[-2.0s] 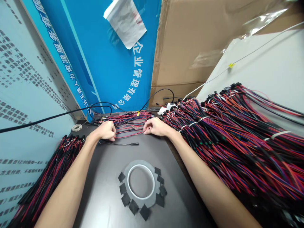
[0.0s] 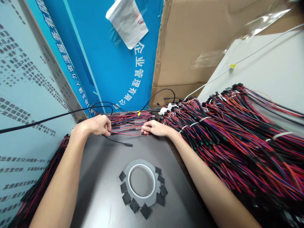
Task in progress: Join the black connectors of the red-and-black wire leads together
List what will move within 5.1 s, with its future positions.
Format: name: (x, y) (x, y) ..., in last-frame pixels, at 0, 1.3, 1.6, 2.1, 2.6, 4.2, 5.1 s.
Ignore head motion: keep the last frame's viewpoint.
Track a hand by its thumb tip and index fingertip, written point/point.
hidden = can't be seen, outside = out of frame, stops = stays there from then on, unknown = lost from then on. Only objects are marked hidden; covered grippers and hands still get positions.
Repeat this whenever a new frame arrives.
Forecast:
red-and-black wire lead with black connectors: (126, 135) (131, 126) (132, 125) (131, 131) (132, 128) (100, 174) (100, 182)
left hand: (109, 136)/(109, 133) (121, 122)/(121, 125) (126, 120)/(124, 122) (115, 124)/(117, 126) (120, 122)/(119, 123) (115, 152)/(111, 146) (104, 157)/(95, 150)
right hand: (140, 128)/(143, 134) (135, 128)/(133, 139) (135, 121)/(128, 142) (137, 141)/(133, 145) (135, 143)/(131, 144) (235, 172)/(175, 160) (139, 115)/(139, 117)

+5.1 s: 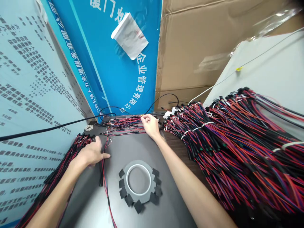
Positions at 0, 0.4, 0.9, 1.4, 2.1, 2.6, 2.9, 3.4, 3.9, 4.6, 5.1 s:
red-and-black wire lead with black connectors: (104, 176) (95, 171) (78, 153) (69, 159) (60, 166) (60, 165) (63, 151) (63, 163) hidden hidden hidden
left hand: (108, 155)/(101, 148) (98, 162)/(94, 164) (87, 150)/(85, 143) unknown
right hand: (142, 118)/(142, 120) (142, 121)/(141, 123) (143, 121)/(143, 123) (143, 122)/(142, 124) (142, 125)/(141, 125) stops

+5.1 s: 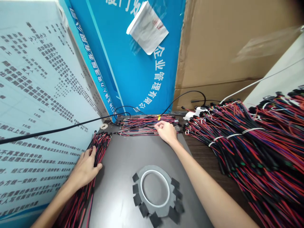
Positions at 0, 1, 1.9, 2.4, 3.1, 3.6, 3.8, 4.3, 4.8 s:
left hand: (98, 162)/(94, 147) (99, 159)/(96, 148) (91, 155)/(91, 144) (106, 148)/(105, 135) (133, 133)/(134, 132) (131, 124)/(133, 125) (131, 118)/(132, 119) (135, 118)/(134, 120) (134, 139)/(134, 139)
right hand: (156, 127)/(156, 128) (156, 127)/(156, 128) (156, 127)/(156, 128) (156, 125)/(156, 127) (157, 124)/(155, 123) (156, 125)/(156, 123) (151, 123)/(152, 124) (155, 120)/(155, 125) (156, 141)/(159, 139)

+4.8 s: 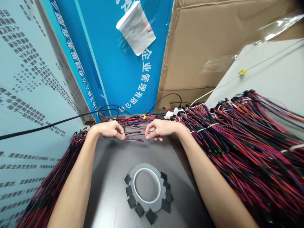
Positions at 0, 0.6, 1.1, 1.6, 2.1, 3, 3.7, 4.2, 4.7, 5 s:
red-and-black wire lead with black connectors: (134, 137) (135, 147) (135, 147) (136, 151) (134, 150) (134, 147) (134, 145) stops
left hand: (123, 140)/(123, 140) (124, 147)/(126, 146) (124, 150)/(125, 151) (121, 148)/(125, 152) (123, 142)/(122, 142) (124, 152)/(125, 152) (127, 152)/(125, 145) (126, 151)/(126, 147) (125, 152)/(125, 147) (123, 149)/(123, 147)
right hand: (146, 140)/(147, 138) (151, 154)/(148, 147) (150, 154)/(145, 147) (148, 155)/(144, 152) (149, 157)/(146, 155) (143, 149)/(145, 145) (143, 146)/(139, 138) (143, 142)/(138, 136) (144, 151)/(137, 143) (144, 152)/(138, 145)

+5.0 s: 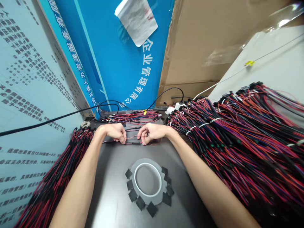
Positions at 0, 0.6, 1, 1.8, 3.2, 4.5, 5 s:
red-and-black wire lead with black connectors: (133, 141) (133, 140) (133, 141) (132, 142) (124, 141) (125, 140) (126, 138)
left hand: (124, 144)/(124, 143) (124, 142)/(124, 140) (125, 142)/(123, 140) (127, 144)/(126, 141) (105, 146)/(108, 143) (110, 145)/(109, 142) (114, 139)/(109, 139)
right hand: (145, 147)/(138, 141) (142, 142)/(137, 137) (142, 143)/(138, 138) (139, 143)/(135, 137) (138, 135)/(138, 133) (137, 141)/(137, 138) (138, 139)/(138, 140)

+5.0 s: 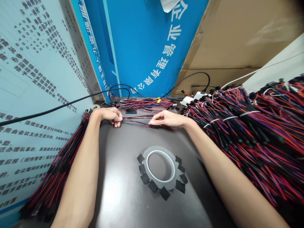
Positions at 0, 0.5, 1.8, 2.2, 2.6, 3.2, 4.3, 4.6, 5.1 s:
red-and-black wire lead with black connectors: (137, 123) (137, 121) (138, 123) (138, 126) (137, 127) (135, 127) (137, 124) (137, 124) (146, 123)
red-and-black wire lead with black connectors: (137, 117) (137, 117) (137, 117) (137, 117) (137, 117) (137, 117) (137, 117) (137, 117) (156, 106)
left hand: (125, 124)/(119, 122) (126, 119)/(120, 117) (123, 126)/(119, 121) (118, 129)/(122, 123) (117, 130)/(121, 125) (109, 130)/(112, 125) (118, 128)/(115, 124) (117, 127)/(114, 123) (126, 116)/(123, 114)
right hand: (151, 125)/(149, 126) (151, 123)/(152, 128) (153, 119)/(151, 117) (154, 125)/(150, 121) (153, 131)/(151, 127) (152, 130)/(152, 127) (150, 127)/(151, 126) (151, 128)/(151, 126) (182, 115)/(173, 113)

